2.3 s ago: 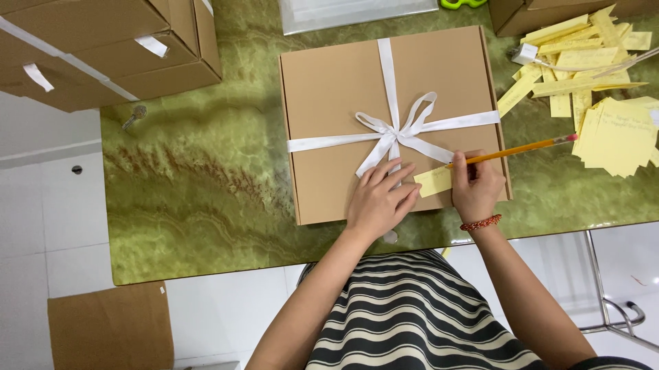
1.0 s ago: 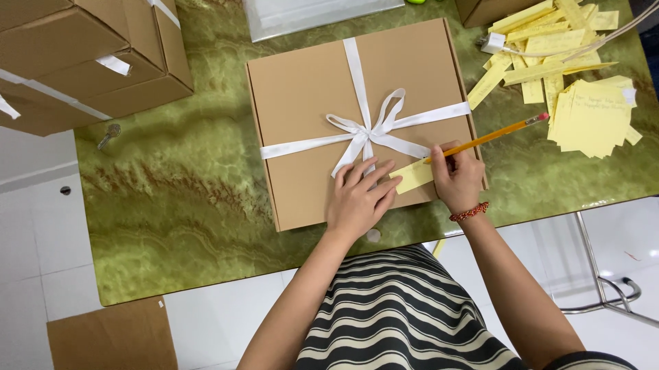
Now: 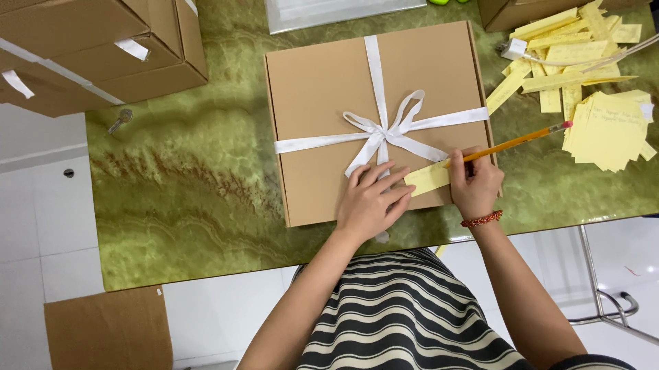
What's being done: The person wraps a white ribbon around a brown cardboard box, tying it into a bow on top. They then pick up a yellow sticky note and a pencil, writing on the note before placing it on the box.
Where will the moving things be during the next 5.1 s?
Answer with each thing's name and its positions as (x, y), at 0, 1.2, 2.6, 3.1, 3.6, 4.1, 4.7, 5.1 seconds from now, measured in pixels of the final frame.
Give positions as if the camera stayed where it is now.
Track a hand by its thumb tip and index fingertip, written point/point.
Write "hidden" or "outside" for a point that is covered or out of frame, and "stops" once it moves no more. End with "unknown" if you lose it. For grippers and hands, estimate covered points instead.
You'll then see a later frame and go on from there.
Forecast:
orange pencil with pink eraser: (505, 146) (514, 150) (525, 145) (570, 165) (475, 163) (477, 163) (481, 157) (482, 147)
right hand: (458, 151)/(458, 157) (464, 150)/(465, 155) (474, 146)/(474, 155) (500, 146)/(495, 149) (425, 172)/(425, 176) (424, 169)/(424, 177) (430, 168)/(430, 176) (435, 163)/(435, 174)

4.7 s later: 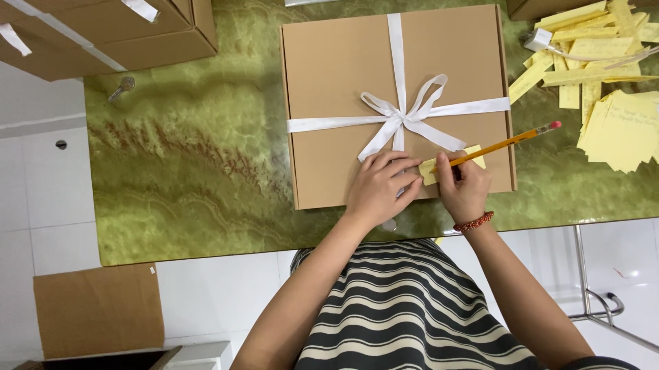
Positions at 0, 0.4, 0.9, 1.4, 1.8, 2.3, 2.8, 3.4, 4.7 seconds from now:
orange pencil with pink eraser: (496, 146) (498, 136) (576, 153) (503, 145) (506, 149) (504, 149) (507, 145) (508, 149) (516, 150)
right hand: (443, 155)/(441, 163) (449, 150)/(447, 161) (505, 131)/(502, 128) (447, 155)/(447, 161) (450, 157)/(449, 162) (447, 156)/(447, 164) (453, 156)/(454, 166) (453, 156)/(454, 161) (458, 155)/(458, 165)

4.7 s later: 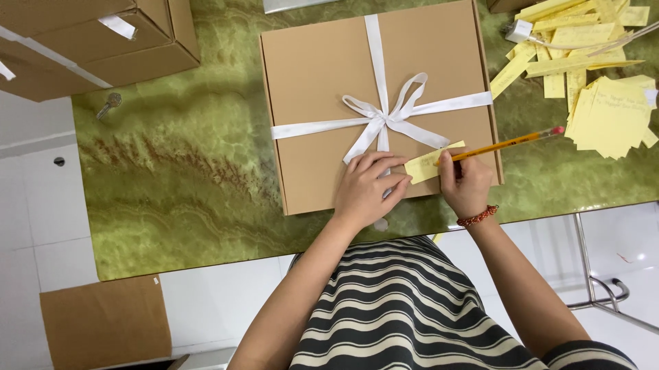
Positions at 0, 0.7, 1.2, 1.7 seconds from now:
orange pencil with pink eraser: (501, 145) (502, 145) (489, 143) (487, 140)

